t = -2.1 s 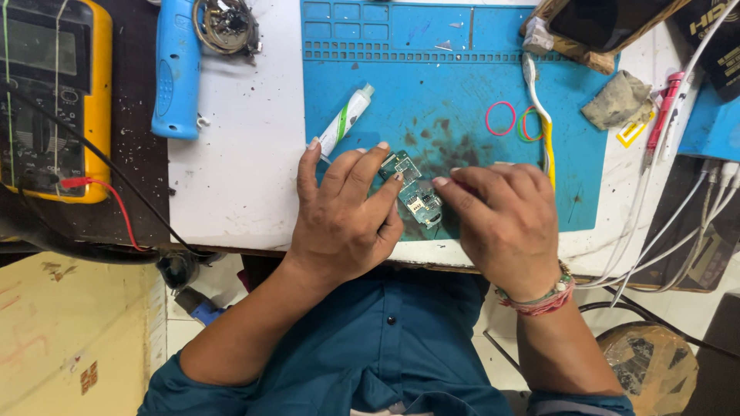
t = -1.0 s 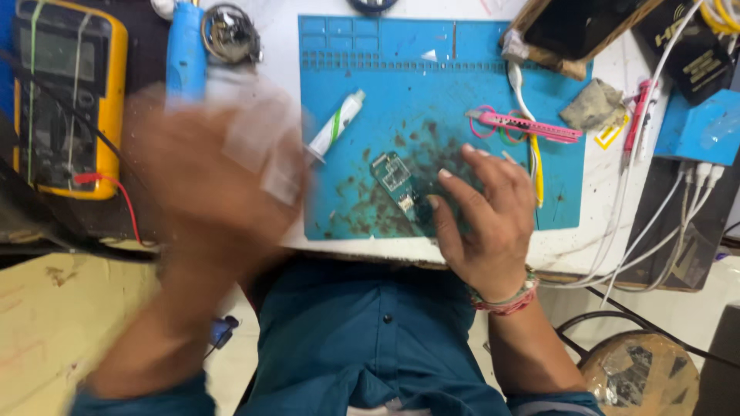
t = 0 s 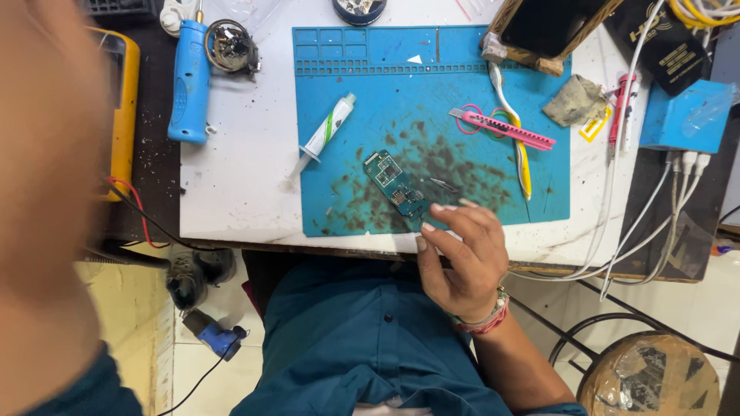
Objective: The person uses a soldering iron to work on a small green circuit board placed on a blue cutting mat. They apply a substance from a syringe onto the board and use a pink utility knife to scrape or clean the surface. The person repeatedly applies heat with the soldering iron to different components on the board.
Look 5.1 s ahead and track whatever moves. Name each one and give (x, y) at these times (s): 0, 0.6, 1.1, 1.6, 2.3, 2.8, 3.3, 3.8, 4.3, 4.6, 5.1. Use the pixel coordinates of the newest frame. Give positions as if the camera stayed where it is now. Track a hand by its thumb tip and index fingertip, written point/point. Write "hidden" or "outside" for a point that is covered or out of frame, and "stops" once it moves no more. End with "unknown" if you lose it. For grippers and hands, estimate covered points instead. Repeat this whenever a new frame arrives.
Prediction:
dark grey corded soldering iron: hidden (470, 194) (496, 224) (452, 236) stops
left hand: (136, 76)/(117, 18) (384, 230)/(390, 196) (369, 199)/(385, 159) (377, 205)/(380, 182) (378, 204)/(380, 186) unknown
right hand: (420, 234)/(426, 223) (474, 199)/(477, 183) (484, 226)/(485, 206) (436, 227)/(444, 217) stops

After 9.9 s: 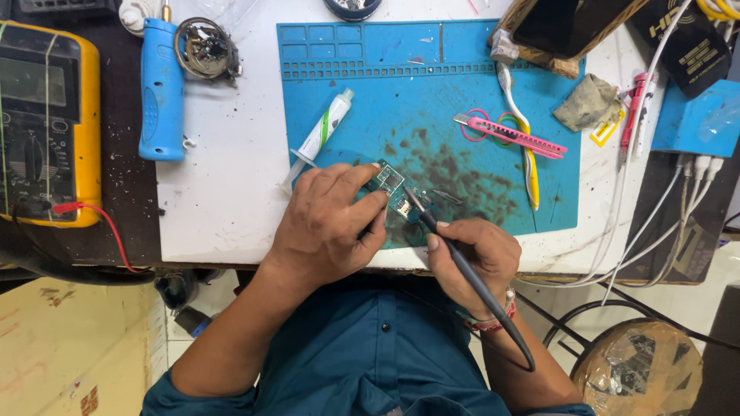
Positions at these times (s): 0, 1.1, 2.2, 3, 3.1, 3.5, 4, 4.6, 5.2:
dark grey corded soldering iron: (450, 247) (456, 235) (459, 241) (444, 266) (444, 266) (443, 265) (442, 267) (438, 265) (435, 263)
left hand: (379, 214)/(381, 193) (382, 230)/(374, 221) (376, 227)/(382, 181) (383, 221)/(380, 181) stops
right hand: (433, 235)/(443, 227) (435, 226)/(440, 210) (445, 237)/(453, 215) (423, 250)/(435, 240) (423, 249)/(434, 240) (422, 249)/(434, 241) (421, 248)/(432, 243) (416, 250)/(429, 241) (414, 249)/(425, 237)

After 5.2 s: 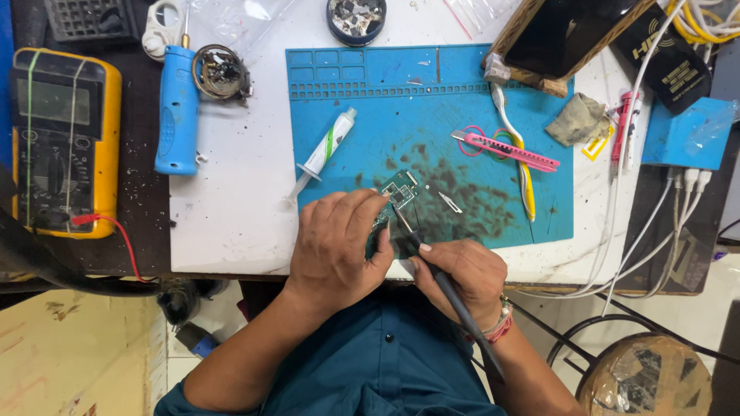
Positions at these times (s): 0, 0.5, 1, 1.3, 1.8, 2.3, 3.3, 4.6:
right hand: (415, 259)/(425, 247) (412, 259)/(422, 245) (411, 256)/(419, 240) (410, 255)/(418, 238) (409, 255)/(417, 236) (409, 253)/(416, 235) (406, 253)/(414, 234) (430, 255)/(440, 242)

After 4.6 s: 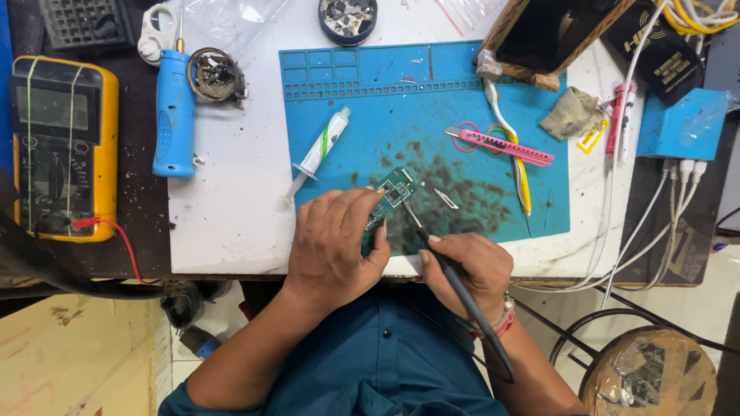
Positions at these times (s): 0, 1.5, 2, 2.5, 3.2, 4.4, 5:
dark grey corded soldering iron: (444, 265) (454, 301) (465, 275) (463, 274) (461, 273) (483, 256) (456, 262)
left hand: (380, 231)/(377, 190) (379, 232)/(376, 193) (372, 234)/(386, 193) (373, 236)/(387, 210) (375, 234)/(386, 213) (386, 230)/(386, 197) (385, 231)/(387, 213)
right hand: (428, 253)/(437, 239) (440, 290)/(438, 254) (445, 250)/(453, 241) (438, 248)/(447, 242) (438, 249)/(445, 242) (465, 249)/(470, 229) (432, 235)/(444, 228)

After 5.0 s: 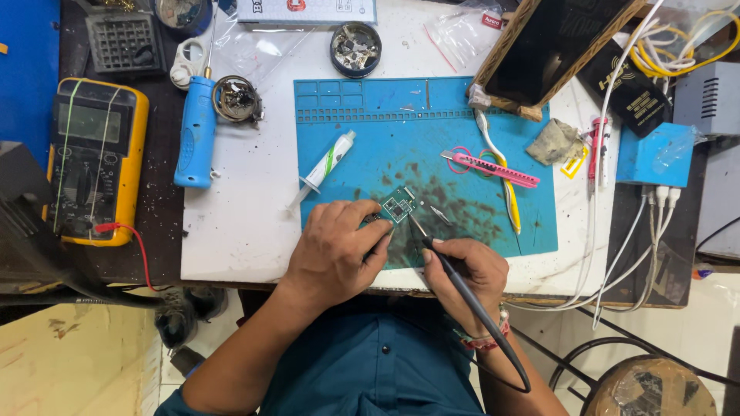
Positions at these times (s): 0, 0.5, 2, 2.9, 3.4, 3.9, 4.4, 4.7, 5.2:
dark grey corded soldering iron: (450, 272) (449, 270) (398, 273) (46, 2) (55, 21) (7, 45) stops
white syringe with green stripe: (327, 164) (327, 164) (327, 164) (327, 164) (327, 164) (327, 164) (336, 167) (345, 166) (349, 178)
pink utility knife: (491, 169) (491, 169) (491, 169) (491, 169) (491, 169) (491, 169) (491, 169) (482, 167) (469, 173)
left hand: (385, 245)/(386, 227) (386, 243)/(385, 226) (382, 275)/(383, 255) (86, 1)/outside (102, 16)/outside (107, 259)/(112, 224) (342, 188)/(318, 158) (343, 188)/(334, 162) (352, 188)/(344, 168)
right hand: (428, 252)/(438, 244) (428, 252)/(438, 245) (376, 278)/(392, 240) (408, 265)/(434, 238) (411, 264)/(433, 239) (410, 259)/(430, 235) (416, 260)/(433, 236) (479, 195)/(483, 171) (466, 210)/(475, 175)

